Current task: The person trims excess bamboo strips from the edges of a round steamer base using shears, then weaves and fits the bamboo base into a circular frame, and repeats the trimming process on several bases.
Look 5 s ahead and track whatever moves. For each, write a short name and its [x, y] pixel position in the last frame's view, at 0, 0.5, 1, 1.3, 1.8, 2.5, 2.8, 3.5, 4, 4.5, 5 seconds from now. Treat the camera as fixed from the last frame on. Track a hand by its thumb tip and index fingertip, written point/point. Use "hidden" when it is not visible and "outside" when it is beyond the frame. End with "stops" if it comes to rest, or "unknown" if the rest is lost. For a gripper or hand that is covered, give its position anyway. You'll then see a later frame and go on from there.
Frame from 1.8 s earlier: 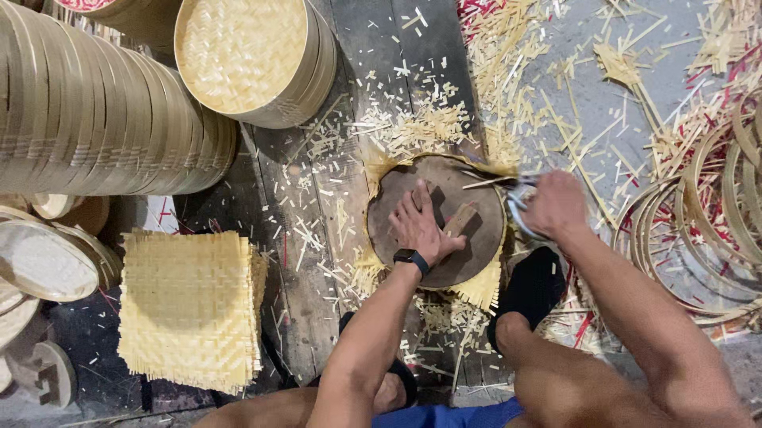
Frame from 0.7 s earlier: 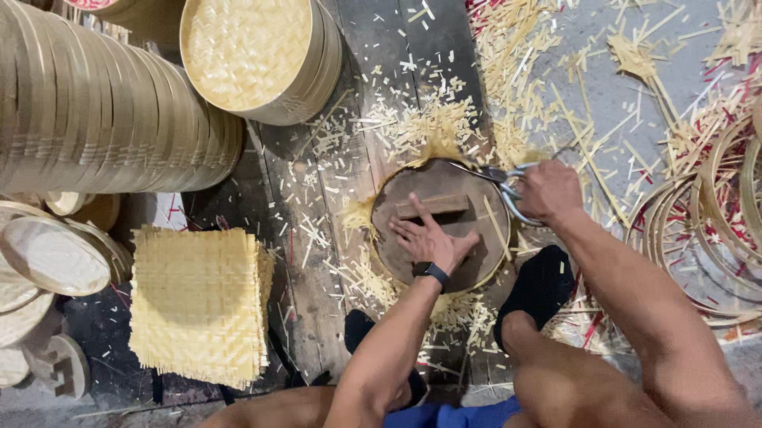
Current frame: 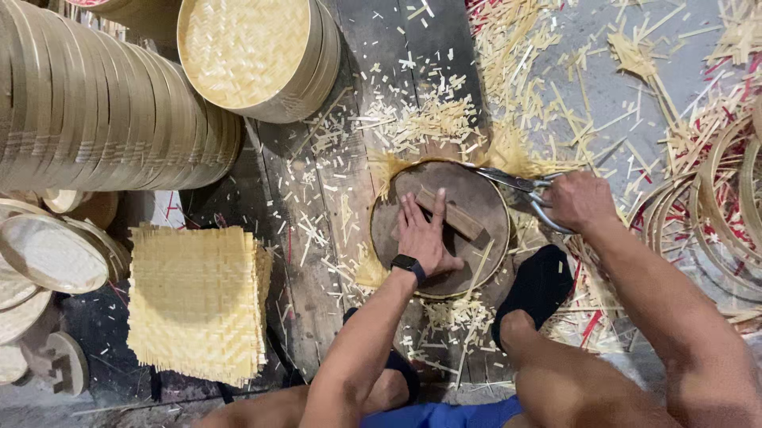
large metal shears: [524, 189] [508, 184] [504, 181] [521, 188] [518, 186] [496, 180] [517, 190] [493, 189] [486, 183] [494, 181] [500, 183]
left hand: [463, 266]/[438, 187] [481, 226]/[418, 191] [471, 238]/[427, 188] [467, 252]/[439, 191] [456, 263]/[452, 201] [445, 256]/[463, 217] [440, 258]/[464, 232] [438, 268]/[463, 252] [463, 213]/[402, 204] [467, 233]/[410, 197] [467, 241]/[417, 197]
right hand: [534, 197]/[560, 193] [523, 199]/[557, 185] [514, 187]/[535, 180] [525, 190]/[534, 181] [520, 188]/[532, 179] [516, 187]/[529, 192] [533, 186]/[543, 183] [509, 186]/[524, 187] [507, 185]/[520, 176] [514, 192]/[531, 185] [515, 192]/[535, 187]

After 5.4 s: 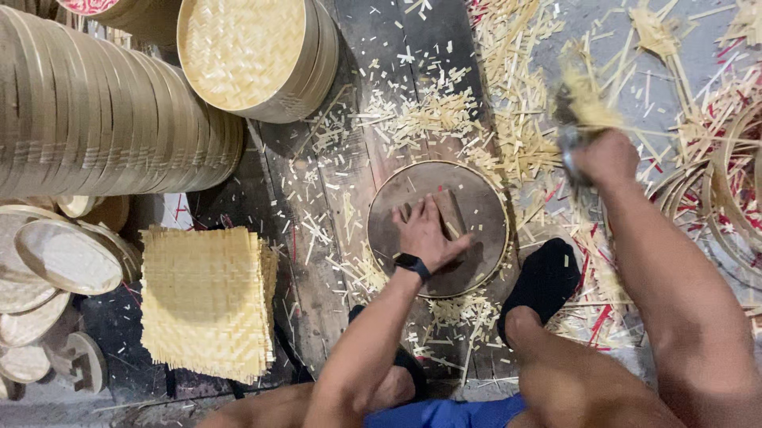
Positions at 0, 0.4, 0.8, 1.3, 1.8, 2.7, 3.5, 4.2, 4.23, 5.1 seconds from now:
large metal shears: [569, 137] [617, 144] stops
round dark wooden mold: [438, 229] [444, 228] [445, 233] [444, 227] [449, 229] [455, 188] [470, 171] [502, 208] [490, 201] [449, 182]
round woven bamboo tray: [438, 229] [447, 225] [449, 229] [446, 226] [446, 233] [455, 192] [462, 176] [378, 174] [380, 175] [437, 175]
left hand: [469, 235]/[427, 194] [442, 164]/[430, 156] [465, 164]/[454, 164] [382, 203]/[377, 202] [380, 217]/[374, 222] [432, 250]/[429, 251] [418, 208]/[409, 177] [288, 148]/[302, 162] [285, 146]/[299, 164] [494, 225]/[499, 199]
right hand: [561, 164]/[575, 163] [547, 195]/[563, 184] [507, 214]/[515, 220] [506, 230]/[514, 229] [511, 233]/[517, 231] [520, 207]/[525, 209] [467, 194]/[466, 180] [537, 206]/[515, 199] [534, 204]/[511, 197] [532, 236]/[538, 232]

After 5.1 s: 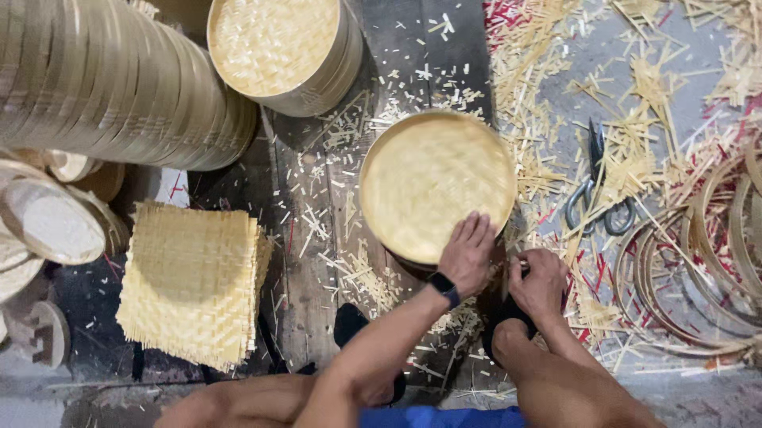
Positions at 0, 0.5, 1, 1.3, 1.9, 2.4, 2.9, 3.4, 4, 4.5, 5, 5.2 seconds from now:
round woven bamboo tray: [437, 187] [299, 26] [268, 14] [270, 17] [271, 54] stops
square woven bamboo mat: [188, 283] [188, 283] [188, 283] [188, 283] [191, 278] [178, 275] [186, 277] [448, 220] [446, 214] [444, 206] [468, 209] [461, 200]
left hand: [481, 246]/[488, 222] [318, 107]/[332, 100] [291, 88]/[304, 72] [296, 88]/[306, 75] [277, 263]/[231, 246] [206, 252]/[204, 258] [211, 240]/[206, 234] [477, 316]/[486, 273] [381, 216]/[367, 210] [379, 214]/[366, 215] [442, 267]/[445, 270] [411, 251]/[410, 250]
right hand: [515, 261]/[520, 258] [516, 260]/[522, 262] [513, 260]/[522, 263] [514, 260]/[522, 262] [515, 258]/[524, 259] [516, 258]/[524, 259] [514, 260]/[524, 261] [529, 230]/[526, 235] [522, 220]/[524, 213] [466, 234]/[480, 207] [449, 255]/[453, 225] [443, 251]/[446, 218]

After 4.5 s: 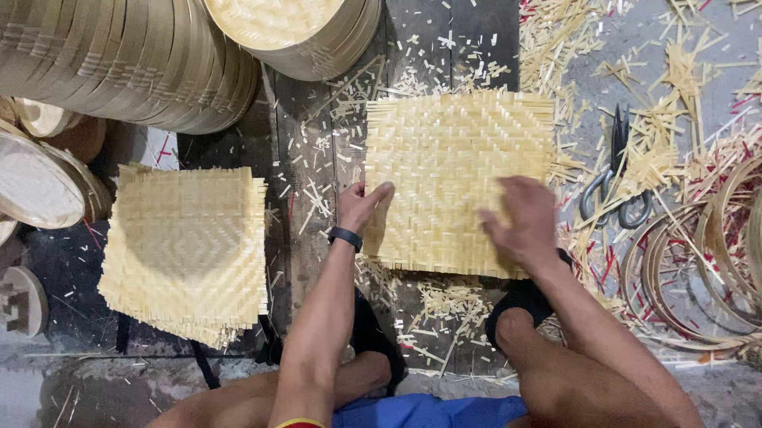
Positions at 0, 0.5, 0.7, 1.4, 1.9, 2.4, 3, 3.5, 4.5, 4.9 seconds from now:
square woven bamboo mat: [458, 183] [496, 186] [488, 176] [454, 177] [470, 179] [480, 176] stops
left hand: [388, 187]/[371, 187] [462, 245]/[464, 249] [427, 227]/[426, 225] [437, 227]/[444, 190] [458, 256]/[461, 198] [459, 250]/[464, 189] stops
right hand: [485, 213]/[502, 186] [462, 233]/[468, 203] [458, 229]/[463, 195] [473, 206]/[484, 169] outside outside outside outside outside outside

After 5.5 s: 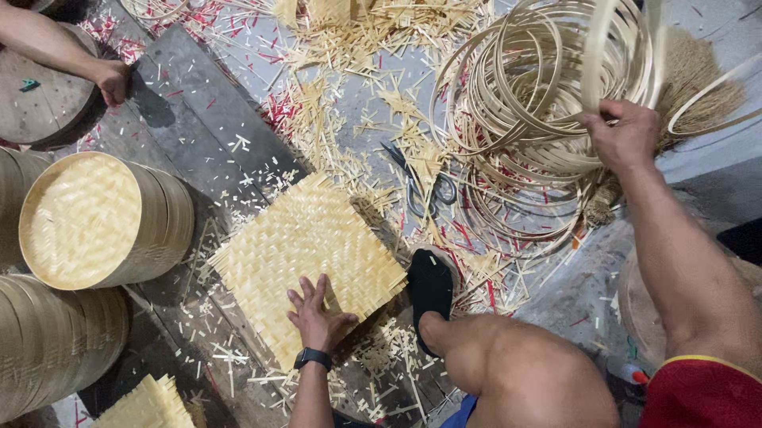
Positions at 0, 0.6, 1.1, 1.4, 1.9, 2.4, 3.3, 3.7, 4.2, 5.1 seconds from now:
bunch of bamboo hoops: [583, 62] [554, 52] stops
thin bamboo hoop: [625, 48] [612, 50] [282, 234] [266, 219] [291, 233] [303, 231] [294, 258] [269, 233] [258, 215] [317, 255]
left hand: [357, 319]/[322, 276] [356, 317]/[323, 277] [161, 279]/[203, 265] [162, 298]/[187, 292] [167, 273]/[197, 278] [304, 307]/[303, 303] [167, 278]/[180, 298] [160, 285]/[189, 288] [181, 298]/[200, 288] [271, 307]/[265, 308]
right hand: [581, 117]/[585, 109] [528, 110]/[533, 118] [398, 236]/[382, 228] [351, 165]/[338, 127] [317, 132]/[314, 149] [341, 119]/[330, 151] [320, 163]/[355, 177] [334, 146]/[340, 177] [336, 165]/[333, 154] [359, 215]/[360, 205]

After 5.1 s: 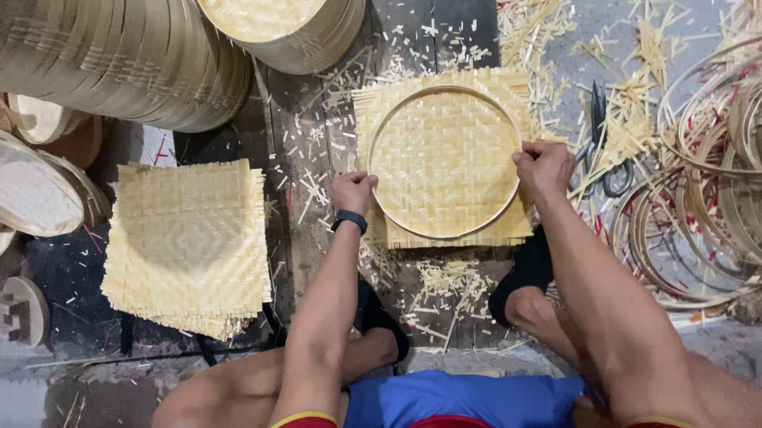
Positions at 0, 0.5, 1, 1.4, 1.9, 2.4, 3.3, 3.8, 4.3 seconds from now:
square woven bamboo mat: [444, 159] [444, 159] [444, 159] [444, 159] [467, 144] [473, 150] [460, 163] stops
left hand: [372, 179]/[365, 175] [375, 179]/[368, 174] [375, 183]/[368, 177] [377, 171]/[370, 167] [438, 102]/[435, 85] [446, 92]/[444, 86] [447, 89]/[435, 108] [448, 90]/[436, 104] [448, 88]/[440, 101]
right hand: [517, 154]/[524, 144] [520, 157]/[526, 150] [521, 159]/[524, 155] [523, 156]/[524, 151] [438, 231]/[431, 193] [450, 193]/[448, 184] [513, 101]/[519, 116] [514, 99]/[503, 134] [518, 103]/[507, 134]

